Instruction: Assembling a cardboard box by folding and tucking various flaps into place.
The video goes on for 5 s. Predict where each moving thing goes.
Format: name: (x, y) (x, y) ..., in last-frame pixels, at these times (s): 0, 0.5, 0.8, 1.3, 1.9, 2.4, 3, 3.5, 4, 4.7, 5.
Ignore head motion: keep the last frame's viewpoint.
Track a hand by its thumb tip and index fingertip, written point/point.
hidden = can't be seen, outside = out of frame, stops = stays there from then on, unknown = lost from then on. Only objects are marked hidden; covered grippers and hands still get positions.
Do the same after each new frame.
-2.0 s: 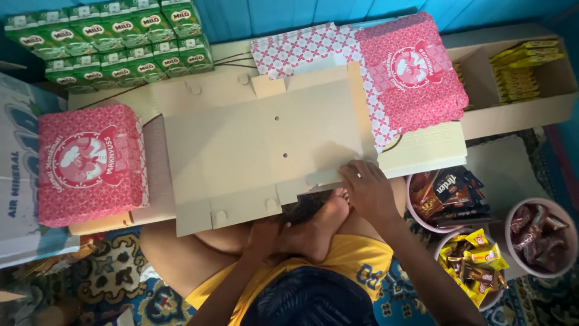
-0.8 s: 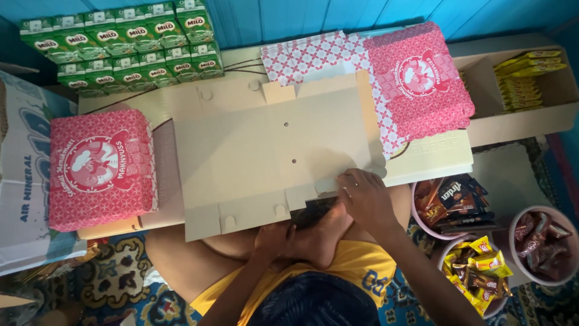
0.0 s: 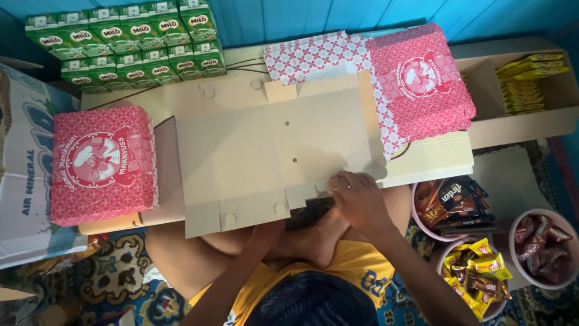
left hand: (288, 226)/(283, 229) (269, 224)/(265, 226) (266, 226)/(262, 228) (265, 231)/(261, 233) (263, 235)/(258, 238) (261, 237)/(257, 240) (263, 236)/(259, 240) (285, 212)/(281, 217) (287, 213)/(286, 217) (289, 215)/(286, 218) (281, 223)/(277, 225)
right hand: (332, 191)/(332, 184) (329, 192)/(330, 186) (330, 192)/(330, 183) (331, 194)/(330, 185) (323, 190)/(325, 185) (323, 190)/(324, 185) (328, 191)/(326, 182) (341, 190)/(344, 179) (358, 185)/(356, 178) stops

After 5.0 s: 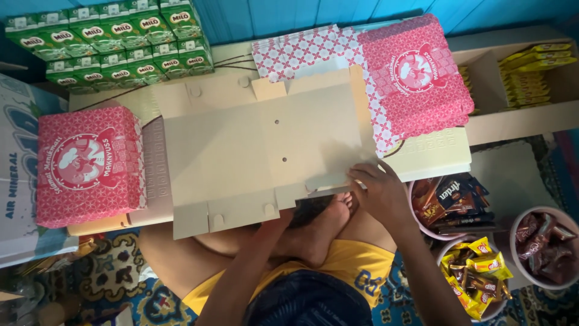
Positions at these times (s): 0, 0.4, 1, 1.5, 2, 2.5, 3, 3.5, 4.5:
left hand: (276, 220)/(272, 222) (274, 226)/(268, 226) (275, 230)/(267, 230) (288, 224)/(279, 225) (293, 222)/(282, 223) (291, 221)/(285, 226) (291, 221)/(283, 227) (286, 220)/(280, 226) (286, 222)/(280, 227)
right hand: (351, 181)/(350, 174) (348, 184)/(350, 175) (350, 180)/(349, 173) (349, 181)/(349, 176) (349, 184)/(349, 175) (350, 185)/(349, 174) (339, 187)/(340, 176) (314, 183)/(314, 180) (323, 184)/(320, 175)

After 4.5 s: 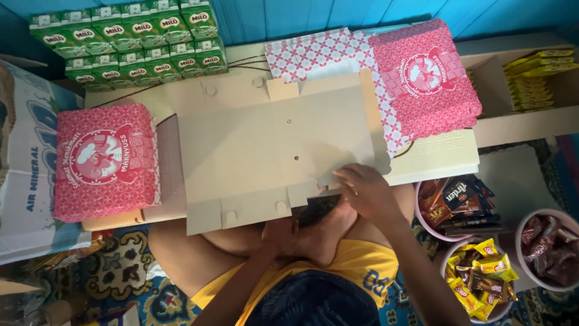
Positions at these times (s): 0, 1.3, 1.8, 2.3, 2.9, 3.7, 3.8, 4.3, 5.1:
flat cardboard box blank: (281, 148) (283, 149) (284, 147) (285, 148) (283, 150) (276, 148) (276, 147) (278, 149) (292, 142)
left hand: (297, 221)/(290, 227) (298, 222)/(289, 234) (299, 226)/(290, 225) (298, 224)/(290, 225) (297, 225)/(290, 223) (193, 241)/(211, 227) (200, 234)/(210, 235) (250, 257)/(243, 243) (306, 260)/(303, 232)
right hand: (340, 183)/(337, 174) (368, 176)/(364, 171) (370, 176)/(366, 170) (367, 179)/(363, 173) (364, 179)/(362, 171) (339, 187)/(328, 187) (336, 180)/(327, 188) (354, 167)/(352, 177) (358, 173)/(378, 154)

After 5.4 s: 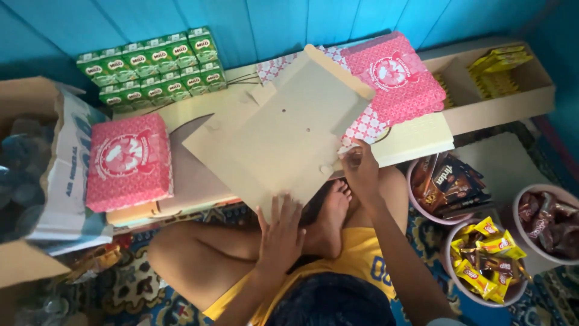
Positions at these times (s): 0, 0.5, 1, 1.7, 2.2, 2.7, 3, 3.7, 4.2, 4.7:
left hand: (302, 231)/(298, 202) (275, 203)/(280, 174) (282, 190)/(279, 155) (291, 196)/(297, 156) (293, 202)/(299, 159) (304, 209)/(309, 163) (334, 140)/(339, 115) (342, 103)/(353, 78) stops
right hand: (342, 159)/(355, 140) (373, 204)/(377, 187) (461, 237)/(459, 225) (493, 174)/(487, 167) (423, 137)/(420, 125) (377, 106)/(385, 116) (368, 87)/(378, 94) (362, 84)/(373, 98) (352, 108)/(359, 111) (351, 107)/(359, 109)

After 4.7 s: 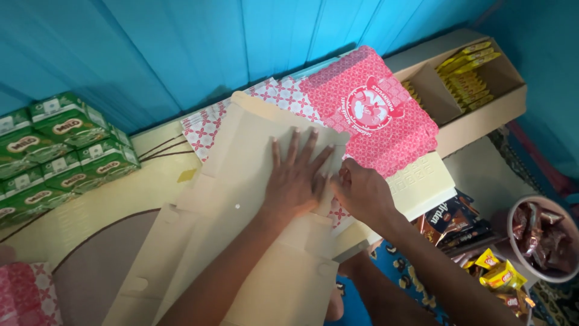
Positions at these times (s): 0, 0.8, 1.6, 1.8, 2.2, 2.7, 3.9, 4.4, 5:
left hand: (324, 177)/(334, 147) (321, 177)/(332, 148) (323, 174)/(333, 148) (324, 174)/(333, 150) (325, 173)/(334, 148) (322, 185)/(331, 160) (320, 187)/(327, 159) (320, 189)/(328, 159) (314, 185)/(322, 162)
right hand: (336, 183)/(344, 179) (357, 155)/(356, 142) (339, 175)/(343, 176) (336, 178)/(339, 173) (329, 175)/(339, 176) (335, 190)/(341, 188) (328, 196)/(338, 198) (323, 194)/(335, 198) (331, 194)/(338, 196)

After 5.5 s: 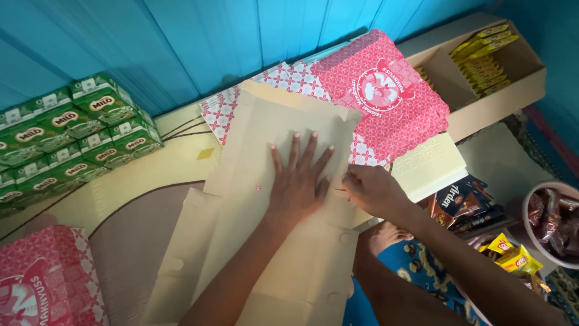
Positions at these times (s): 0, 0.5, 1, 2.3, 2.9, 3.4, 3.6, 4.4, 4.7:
left hand: (329, 178)/(332, 148) (329, 178)/(333, 149) (327, 179)/(331, 148) (333, 157)/(340, 128) stops
right hand: (345, 182)/(351, 189) (349, 182)/(353, 191) (342, 183)/(351, 190) (343, 163)/(345, 160) (339, 161)/(345, 165) (340, 161)/(344, 164) (342, 164)/(346, 165) (355, 145)/(356, 149) (344, 144)/(345, 147)

